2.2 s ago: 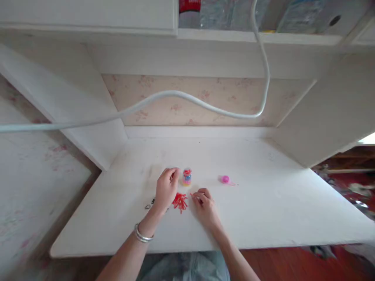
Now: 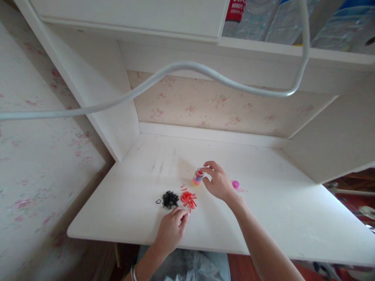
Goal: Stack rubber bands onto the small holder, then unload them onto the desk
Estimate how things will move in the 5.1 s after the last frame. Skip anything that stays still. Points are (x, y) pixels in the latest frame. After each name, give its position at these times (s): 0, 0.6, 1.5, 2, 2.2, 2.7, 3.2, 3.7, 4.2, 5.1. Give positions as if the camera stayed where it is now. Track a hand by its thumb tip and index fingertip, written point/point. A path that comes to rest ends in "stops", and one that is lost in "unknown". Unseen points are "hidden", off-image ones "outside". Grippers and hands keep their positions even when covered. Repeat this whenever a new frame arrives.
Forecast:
red rubber band: hidden hidden hidden hidden hidden (197, 203) (208, 179) (201, 170) hidden hidden
left hand: (186, 215)/(189, 219) (188, 211)/(189, 213) (202, 170)/(201, 172) (195, 181)/(195, 181) (189, 202)/(190, 202) (184, 209)/(185, 208) (183, 208)/(184, 208) (183, 208)/(185, 207) (185, 200)/(187, 201) (194, 172)/(195, 172)
right hand: (207, 177)/(199, 172) (203, 206)/(196, 200) (201, 203)/(197, 203) (199, 205)/(196, 205) (200, 204)/(197, 205) (201, 202)/(197, 203) (211, 183)/(209, 184) (203, 170)/(201, 175) (202, 198)/(201, 201) (197, 206)/(196, 205)

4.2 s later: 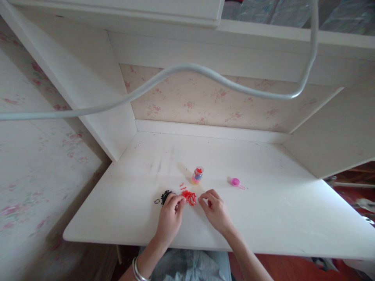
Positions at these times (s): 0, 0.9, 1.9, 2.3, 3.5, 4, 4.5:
red rubber band: hidden hidden hidden (182, 203) (202, 169) hidden hidden
left hand: (183, 200)/(186, 200) (192, 171)/(194, 171) (182, 207)/(182, 207) (180, 206)/(181, 205) (200, 172)/(201, 170) (193, 179)/(202, 171) (194, 177)/(202, 170)
right hand: (202, 197)/(200, 200) (197, 205)/(195, 204) (206, 171)/(203, 172) (208, 171)/(204, 171) (203, 206)/(199, 204) stops

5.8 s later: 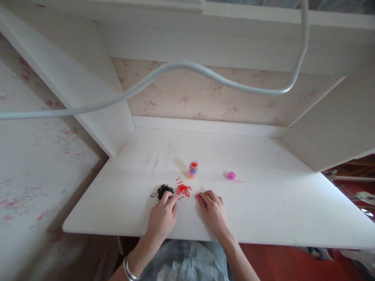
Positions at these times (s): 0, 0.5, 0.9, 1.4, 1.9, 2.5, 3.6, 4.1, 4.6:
red rubber band: hidden (202, 194) (200, 196) (196, 163) hidden hidden hidden hidden hidden
red rubber band: hidden (182, 198) (182, 201) (182, 201) (182, 201) (194, 163) hidden hidden hidden
red rubber band: (197, 197) (197, 196) (197, 196) (197, 196) (197, 196) (197, 196) (194, 162) hidden hidden
red rubber band: hidden hidden hidden hidden hidden hidden hidden (179, 189) (193, 162)
left hand: (174, 202)/(179, 199) (179, 202)/(181, 200) (178, 203)/(178, 203) (177, 202)/(178, 203) (177, 201)/(179, 202) (191, 162)/(192, 163) (176, 196)/(177, 194) (176, 193)/(179, 191) (189, 165)/(191, 164)
right hand: (201, 198)/(197, 196) (201, 194)/(199, 195) (204, 197)/(201, 199) (202, 164)/(199, 165) (207, 166)/(204, 168) (203, 198)/(198, 198) (197, 164)/(194, 165) (203, 168)/(199, 166) (203, 199)/(198, 198)

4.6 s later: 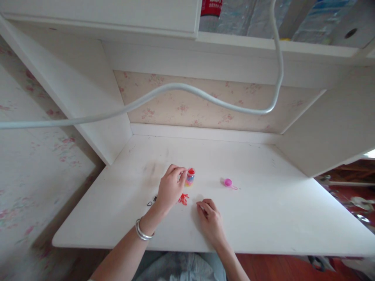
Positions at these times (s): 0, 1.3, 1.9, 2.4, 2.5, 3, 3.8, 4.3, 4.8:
red rubber band: hidden (188, 201) (193, 197) (188, 201) (188, 202) (186, 203) (194, 177) (189, 171) hidden
left hand: (186, 173)/(188, 172) (173, 206)/(174, 204) (173, 205)/(176, 200) (185, 202)/(187, 202) (185, 203)/(187, 203) (184, 206)/(187, 205) (180, 204)/(183, 206) (180, 205)/(183, 207) (180, 197)/(185, 197)
right hand: (200, 208)/(195, 207) (192, 203)/(189, 205) (197, 198)/(193, 201) (191, 200)/(189, 208) (191, 200)/(189, 208) (188, 203)/(187, 206) (197, 180)/(196, 180) (192, 171)/(190, 171) (201, 182)/(198, 184)

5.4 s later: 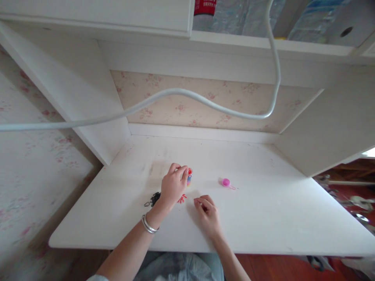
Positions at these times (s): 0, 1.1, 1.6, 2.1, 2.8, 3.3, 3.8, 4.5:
red rubber band: hidden hidden hidden (172, 198) (174, 182) (188, 171) hidden hidden
left hand: (187, 171)/(189, 169) (172, 178)/(181, 169) (171, 205)/(171, 201) (167, 202)/(170, 201) (170, 185)/(173, 183) (185, 174)/(187, 171) (181, 178)/(189, 171) (181, 176)/(189, 172)

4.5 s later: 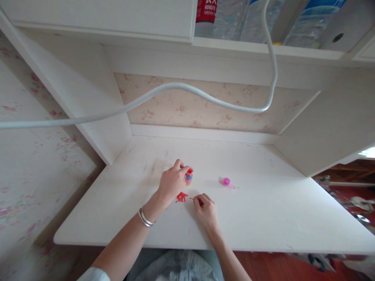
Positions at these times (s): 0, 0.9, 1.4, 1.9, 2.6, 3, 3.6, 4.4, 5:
red rubber band: (191, 198) (192, 173) (189, 170) hidden hidden hidden hidden hidden hidden
red rubber band: hidden hidden hidden hidden hidden hidden (185, 194) (198, 173) (188, 168)
left hand: (183, 174)/(191, 170) (174, 205)/(176, 201) (174, 205)/(175, 202) (175, 205)/(176, 203) (185, 174)/(187, 174) (186, 171)/(187, 171) (174, 207)/(176, 208) stops
right hand: (197, 198)/(194, 204) (198, 174)/(195, 176) (192, 171)/(190, 172) (198, 181)/(195, 183) (199, 200)/(195, 202) (200, 200)/(196, 202) (188, 196)/(185, 197) (201, 174)/(200, 177) (191, 170)/(189, 169)

